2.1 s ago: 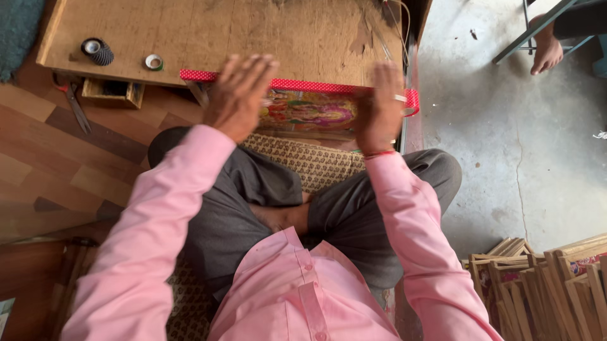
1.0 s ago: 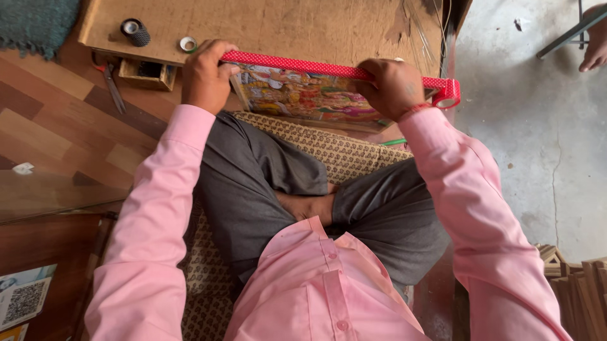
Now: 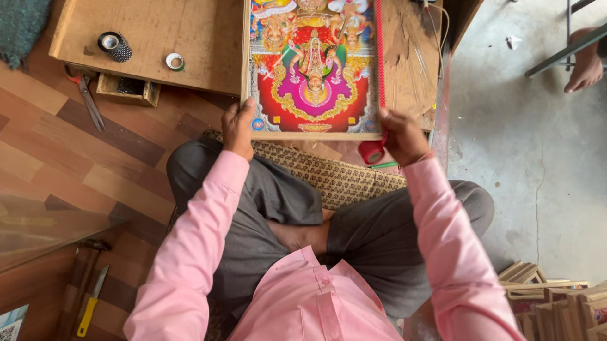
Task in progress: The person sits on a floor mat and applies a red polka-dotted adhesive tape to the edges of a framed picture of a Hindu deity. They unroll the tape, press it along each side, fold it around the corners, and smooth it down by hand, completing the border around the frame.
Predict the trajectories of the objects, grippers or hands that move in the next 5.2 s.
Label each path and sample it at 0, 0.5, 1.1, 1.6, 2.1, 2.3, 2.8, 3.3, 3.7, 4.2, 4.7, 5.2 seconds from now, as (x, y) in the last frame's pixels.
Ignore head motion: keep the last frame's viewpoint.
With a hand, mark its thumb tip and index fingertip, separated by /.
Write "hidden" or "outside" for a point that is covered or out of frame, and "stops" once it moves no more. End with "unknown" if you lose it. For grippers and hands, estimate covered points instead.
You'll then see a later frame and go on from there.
framed Hindu deity picture: (313, 57) (309, 62) (308, 69) (306, 76) (307, 84) (306, 80) (306, 86) (304, 87) (311, 90) (313, 90) stops
red polka-dot tape roll: (372, 152) (354, 141) (351, 138) (339, 141) (231, 123) (233, 124) (232, 121) (230, 118) (235, 118) (239, 120) stops
left hand: (250, 100)/(255, 103) (247, 91)/(254, 101) (349, 162)/(346, 144) (336, 151)/(336, 139) (244, 134)/(224, 135) (242, 135)/(227, 131) (241, 133)/(238, 117) (244, 128)/(238, 117) (249, 123)/(243, 117) (251, 117)/(246, 116) stops
right hand: (383, 108)/(372, 108) (365, 116)/(357, 119) (363, 112)/(356, 115) (361, 115)/(355, 118) (363, 116)/(357, 119) (372, 110)/(360, 118) (364, 121)/(367, 119) (365, 135)/(366, 118) (364, 131)/(368, 127) (364, 129)/(370, 127) stops

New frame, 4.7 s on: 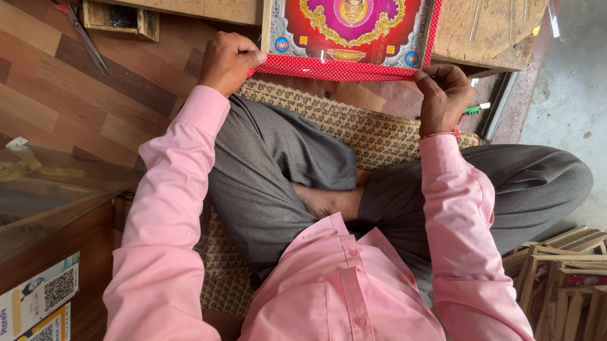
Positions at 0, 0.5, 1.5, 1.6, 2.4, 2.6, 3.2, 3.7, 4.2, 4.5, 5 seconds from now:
framed Hindu deity picture: (351, 16) (351, 16) (350, 6) (350, 5) outside (452, 29) (419, 47) (406, 65) (441, 116) (432, 118) (425, 119)
red polka-dot tape roll: (250, 66) (250, 68) (248, 77) (249, 77) (350, 126) (381, 184) outside outside outside outside outside
left hand: (263, 56)/(258, 54) (263, 54)/(258, 51) (265, 61)/(264, 59) (265, 61)/(264, 60) (346, 98)/(338, 96) (330, 35)/outside (333, 66)/(324, 52) (373, 87)/(369, 76) (511, 79)/(515, 50) (500, 80)/(484, 65) (500, 57)/(467, 55)
right hand: (418, 72)/(426, 72) (419, 70)/(427, 68) (276, 56)/(295, 53) (276, 57)/(287, 56) (419, 85)/(426, 75) (460, 128)/(465, 108) (587, 173)/(587, 136) (514, 111)/(481, 61) (511, 98)/(494, 42) (502, 110)/(499, 55) outside

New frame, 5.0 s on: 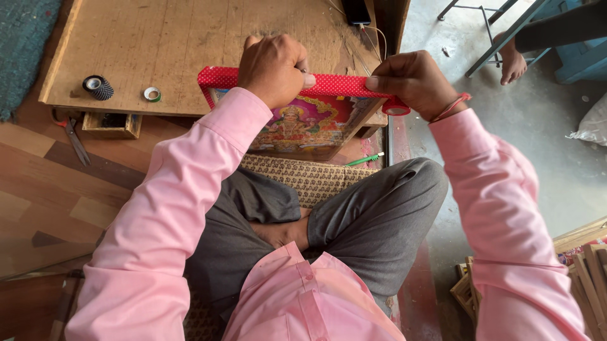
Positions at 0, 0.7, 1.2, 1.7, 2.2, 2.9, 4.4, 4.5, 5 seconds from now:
framed Hindu deity picture: (299, 116) (298, 117) (301, 115) (301, 117) (293, 119) (286, 124) (301, 115) (304, 113) (281, 114)
red polka-dot tape roll: (396, 107) (395, 110) (394, 108) (389, 109) (397, 103) (393, 112) (395, 106) (396, 104) (396, 91)
left hand: (315, 81)/(300, 79) (335, 78)/(317, 75) (331, 75)/(312, 76) (331, 72)/(311, 76) (328, 76)/(313, 75) (294, 75)/(283, 77) (223, 63)/(223, 71) (222, 63)/(222, 72) (210, 67)/(209, 74)
right hand: (370, 82)/(372, 85) (372, 73)/(374, 82) (374, 73)/(373, 83) (383, 75)/(385, 56) (334, 98)/(335, 86) (307, 100)/(302, 85) (239, 97)/(228, 71) (249, 96)/(236, 73) (348, 93)/(342, 83)

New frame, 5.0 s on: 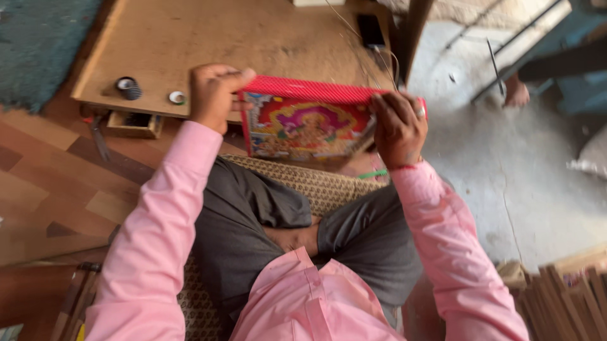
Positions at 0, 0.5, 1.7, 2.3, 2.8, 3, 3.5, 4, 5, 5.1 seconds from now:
framed Hindu deity picture: (311, 121) (313, 113) (311, 117) (317, 128) (319, 132) (319, 133) (314, 134) (314, 135) (324, 124) (318, 126)
red polka-dot tape roll: (422, 108) (411, 79) (404, 88) (416, 118) (421, 123) (423, 124) (416, 127) (417, 128) (422, 103) (421, 106)
thin glass strip: hidden hidden hidden hidden hidden (342, 113) (336, 111) (395, 102) hidden hidden
left hand: (249, 73)/(248, 79) (236, 59)/(231, 67) (238, 77)/(239, 82) (253, 99)/(255, 106) (255, 107)/(257, 114) (256, 107)/(259, 115) (258, 109)/(261, 118) (258, 109)/(261, 117) (260, 83)/(263, 90) (262, 85)/(265, 91)
right hand: (377, 106)/(373, 96) (445, 91)/(444, 93) (393, 118)/(391, 122) (361, 119)/(360, 113) (353, 127)/(352, 121) (352, 118)/(352, 113) (336, 136)/(338, 131) (356, 117)/(368, 103) (392, 126)/(398, 116) (356, 101)/(366, 85)

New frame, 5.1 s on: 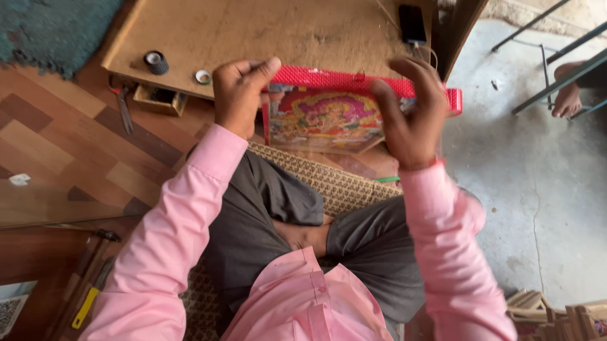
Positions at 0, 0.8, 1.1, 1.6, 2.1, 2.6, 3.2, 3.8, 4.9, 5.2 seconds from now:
framed Hindu deity picture: (332, 112) (331, 108) (321, 105) (324, 113) (349, 97) (356, 106) (350, 108) (348, 99) (352, 112) (337, 110)
red polka-dot tape roll: (452, 101) (449, 100) (437, 98) (441, 103) (467, 91) (458, 105) hidden hidden (467, 97) hidden
left hand: (274, 59)/(277, 67) (281, 54)/(274, 63) (277, 53)/(274, 58) (266, 53)/(273, 56) (326, 80)/(339, 36) (398, 78)/(377, 76) (391, 70)/(371, 74) (360, 79)/(355, 64) (352, 87)/(349, 71) (283, 81)/(280, 71)
right hand: (377, 88)/(391, 71) (337, 59)/(349, 66) (327, 70)/(329, 54) (324, 81)/(319, 78) (368, 80)/(392, 37) (441, 74)/(442, 82) (422, 94)/(433, 74) (398, 90)/(401, 65) (368, 91)/(371, 75) (395, 94)/(404, 85)

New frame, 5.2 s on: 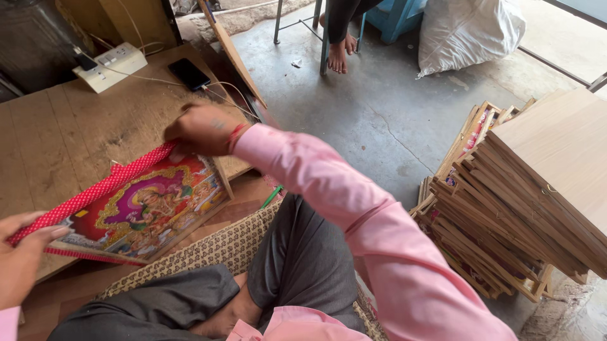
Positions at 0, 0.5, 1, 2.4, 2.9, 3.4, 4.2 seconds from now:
framed Hindu deity picture: (142, 204) (140, 197) (126, 196) (146, 192) (140, 203) stops
red polka-dot tape roll: hidden hidden hidden (210, 123) (213, 127) (220, 132) (219, 131)
left hand: (67, 222)/(57, 215) (36, 229)/(21, 228) (111, 173)/(83, 166) (103, 178)/(115, 147) (117, 163)/(113, 157) (135, 157)/(129, 158) (118, 154)/(114, 150)
right hand: (172, 159)/(174, 146) (194, 133)/(187, 119) (169, 143)/(160, 122) (138, 243)/(140, 213) (134, 196)/(133, 182) (142, 176)/(129, 154) (142, 165)/(130, 161)

